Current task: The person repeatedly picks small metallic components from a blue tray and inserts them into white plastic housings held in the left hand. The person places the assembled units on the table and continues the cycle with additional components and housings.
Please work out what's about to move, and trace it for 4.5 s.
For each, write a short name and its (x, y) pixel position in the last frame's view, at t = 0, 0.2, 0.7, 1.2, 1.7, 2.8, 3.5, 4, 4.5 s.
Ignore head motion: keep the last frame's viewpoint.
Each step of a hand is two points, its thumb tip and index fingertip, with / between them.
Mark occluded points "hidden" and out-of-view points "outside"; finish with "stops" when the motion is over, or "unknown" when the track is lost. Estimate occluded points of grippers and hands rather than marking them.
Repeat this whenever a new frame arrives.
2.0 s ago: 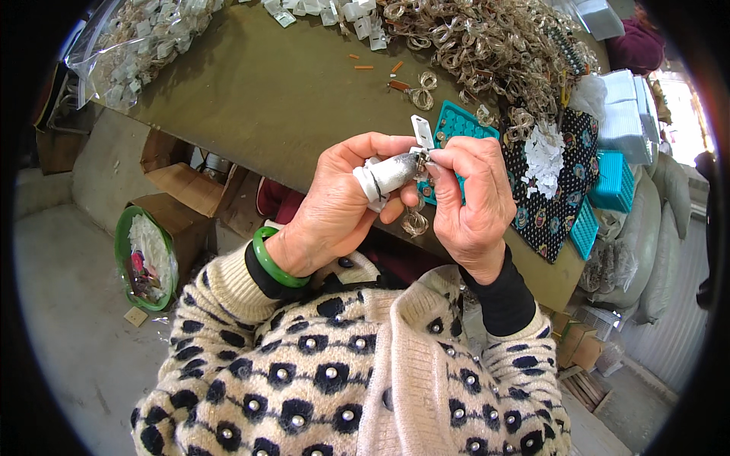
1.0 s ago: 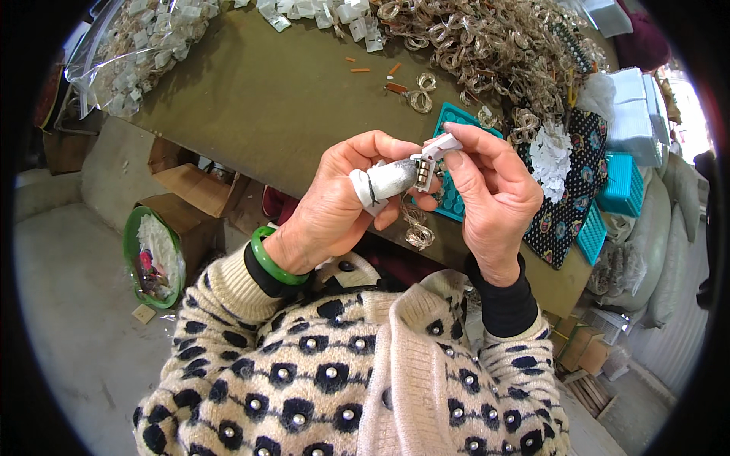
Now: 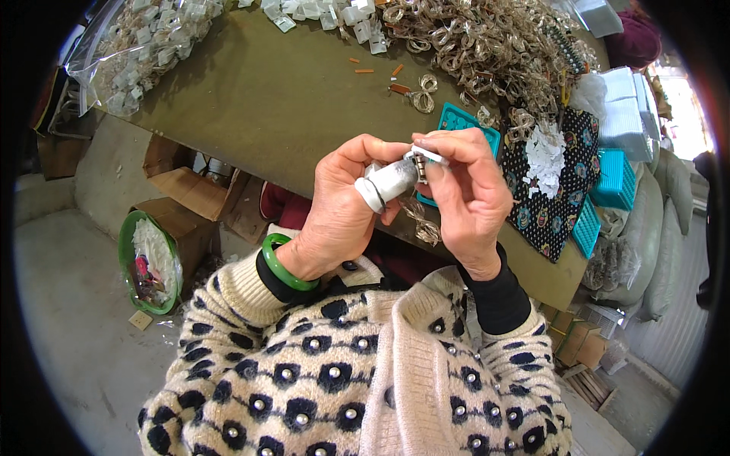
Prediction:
white hinged plastic housing: (423, 162) (421, 171) (411, 166) (418, 165) (421, 175) (408, 170) (407, 175) hidden hidden
coiled LED wire with metal contact: (427, 230) (412, 223) (421, 205) (417, 205) (415, 213) (404, 217) (403, 208) hidden hidden
small white insulating tab: hidden hidden hidden (529, 168) (446, 173) hidden hidden hidden hidden
left hand: (402, 164)/(406, 154) (396, 156)/(403, 157) (380, 150)/(394, 144) (398, 160)/(415, 140) (399, 158)/(423, 146) (398, 158)/(409, 158) (403, 160)/(409, 158) (116, 13)/outside (383, 107)/(392, 87)
right hand: (422, 165)/(427, 141) (404, 183)/(416, 147) (439, 192)/(450, 161) (524, 182)/(527, 179) (456, 176)/(456, 169) (429, 172)/(425, 168) (420, 176)/(424, 170) (438, 128)/(441, 122) (411, 101)/(409, 90)

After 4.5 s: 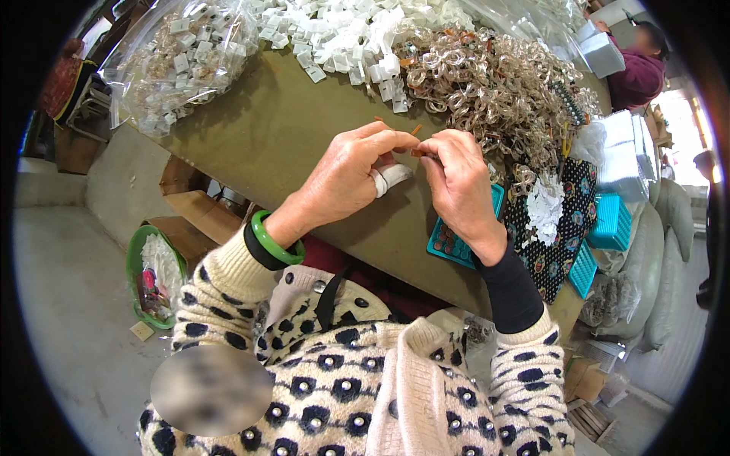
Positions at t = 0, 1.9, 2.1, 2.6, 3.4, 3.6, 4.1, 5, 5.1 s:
coiled LED wire with metal contact: hidden (453, 250) (437, 266) (439, 256) (472, 279) (454, 273) (458, 254) (395, 251) (392, 256)
white hinged plastic housing: hidden (314, 75) (334, 111) (413, 185) (451, 206) (447, 203) (429, 203) (412, 197) (415, 208)
left hand: (403, 166)/(412, 148) (301, 68)/(309, 56) (317, 114)/(322, 99) (410, 205)/(418, 186) (434, 226)/(445, 199) (434, 228)/(439, 199) (426, 213)/(425, 195) (400, 203)/(406, 193) (402, 211)/(409, 200)
right hand: (427, 160)/(426, 150) (438, 237)/(438, 226) (426, 238)/(424, 231) (440, 209)/(441, 202) (465, 229)/(467, 227) (451, 231)/(453, 228) (444, 229)/(446, 225) (466, 187)/(469, 189) (456, 179)/(464, 183)

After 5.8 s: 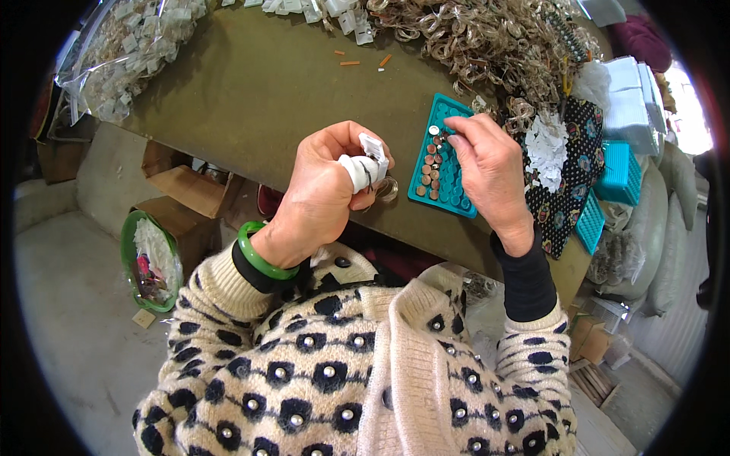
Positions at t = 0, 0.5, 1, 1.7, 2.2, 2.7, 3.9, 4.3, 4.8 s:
coiled LED wire with metal contact: (387, 189) (377, 203) (380, 201) (383, 184) (372, 201) (372, 207) (381, 205) (399, 216) (393, 224)
white hinged plastic housing: (373, 153) (395, 131) (397, 133) (392, 137) (398, 140) (403, 143) (389, 136) (414, 141) (411, 146)
small silver button battery: hidden hidden hidden hidden (442, 131) (402, 154) hidden (411, 153) hidden
small silver button battery: hidden hidden hidden hidden hidden hidden (439, 133) (425, 149) (409, 162)
left hand: (377, 163)/(382, 147) (384, 149)/(394, 125) (388, 150)/(396, 127) (385, 144)/(392, 133) (390, 158)/(396, 133) (396, 166)/(401, 140) (379, 142)/(388, 133) (388, 150)/(404, 132) (388, 156)/(400, 144)
right hand: (456, 140)/(453, 126) (451, 142)/(451, 134) (454, 144)/(459, 142) (451, 138)/(446, 125) (450, 134)/(449, 128) (410, 159)/(411, 147) (442, 139)/(445, 135) (430, 152)/(438, 144) (414, 163)/(423, 154)

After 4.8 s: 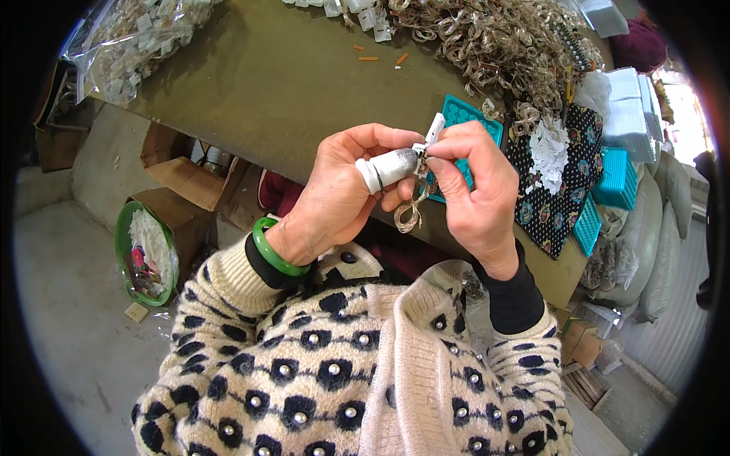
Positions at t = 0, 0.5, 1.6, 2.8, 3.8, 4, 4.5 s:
white hinged plastic housing: (428, 141) (440, 142) (428, 175) (415, 149) (418, 164) (417, 172) (429, 169)
small white insulating tab: hidden hidden hidden (528, 191) (425, 163) (428, 164) (433, 165)
left hand: (406, 149)/(416, 139) (417, 153)/(426, 141) (412, 160)/(412, 159) (399, 145)/(414, 124) (400, 150)/(420, 142) (405, 154)/(420, 148) (415, 154)/(427, 152)
right hand: (430, 158)/(439, 149) (442, 148)/(445, 110) (414, 174)/(426, 146) (530, 193)/(534, 189) (438, 165)/(435, 155) (436, 169)/(435, 159) (440, 172)/(445, 167)

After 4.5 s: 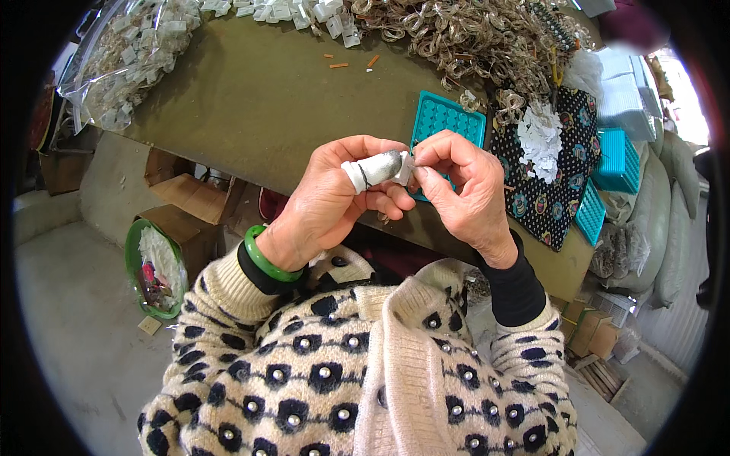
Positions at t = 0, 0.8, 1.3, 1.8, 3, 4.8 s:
coiled LED wire with metal contact: (384, 217) (375, 204) hidden hidden hidden hidden
white hinged plastic housing: (405, 169) (394, 156) hidden hidden hidden hidden
coiled LED wire with metal contact: (470, 100) (468, 97) (453, 104) (410, 154) (426, 165) (445, 201)
left hand: (388, 155)/(404, 151) (378, 135)/(393, 133) (367, 129)/(386, 124) (367, 112)/(380, 110) (395, 156)/(403, 148) outside
right hand: (419, 170)/(422, 165) (473, 107)/(473, 98) (461, 92)/(460, 88) (415, 162)/(416, 147) (424, 163)/(424, 155) (437, 182)/(433, 174)

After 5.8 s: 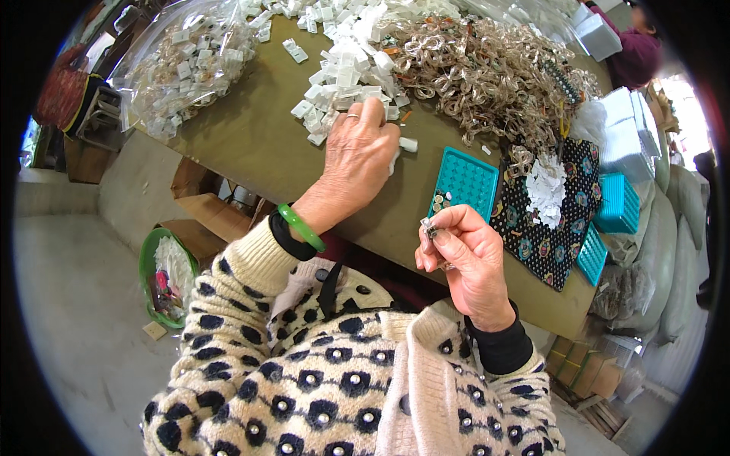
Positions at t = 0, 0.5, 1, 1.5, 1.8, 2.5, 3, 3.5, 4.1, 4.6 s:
coiled LED wire with metal contact: (441, 253) (432, 203) (465, 192) (457, 194) (453, 197) (456, 251) (464, 231) (440, 216) (420, 233) (393, 263)
white hinged plastic housing: hidden (429, 176) (439, 199) (439, 169) (440, 174) (426, 175) (421, 173) (422, 163) (405, 193) (392, 224)
left hand: (380, 143)/(386, 138) (423, 190)/(411, 184) (433, 210)/(439, 188) (418, 179)/(432, 160) (419, 191)/(431, 167) (423, 199)/(418, 174) (415, 185)/(424, 180) (419, 178)/(423, 158) (397, 210)/(398, 183) (389, 232)/(391, 220)
right hand: (437, 233)/(432, 227) (433, 207)/(442, 200) (472, 201)/(464, 191) (464, 200)/(464, 192) (461, 201)/(462, 197) (440, 210)/(440, 202) (439, 202)/(449, 195) (444, 199)/(436, 183) (439, 219)/(439, 197) (451, 198)/(456, 191)

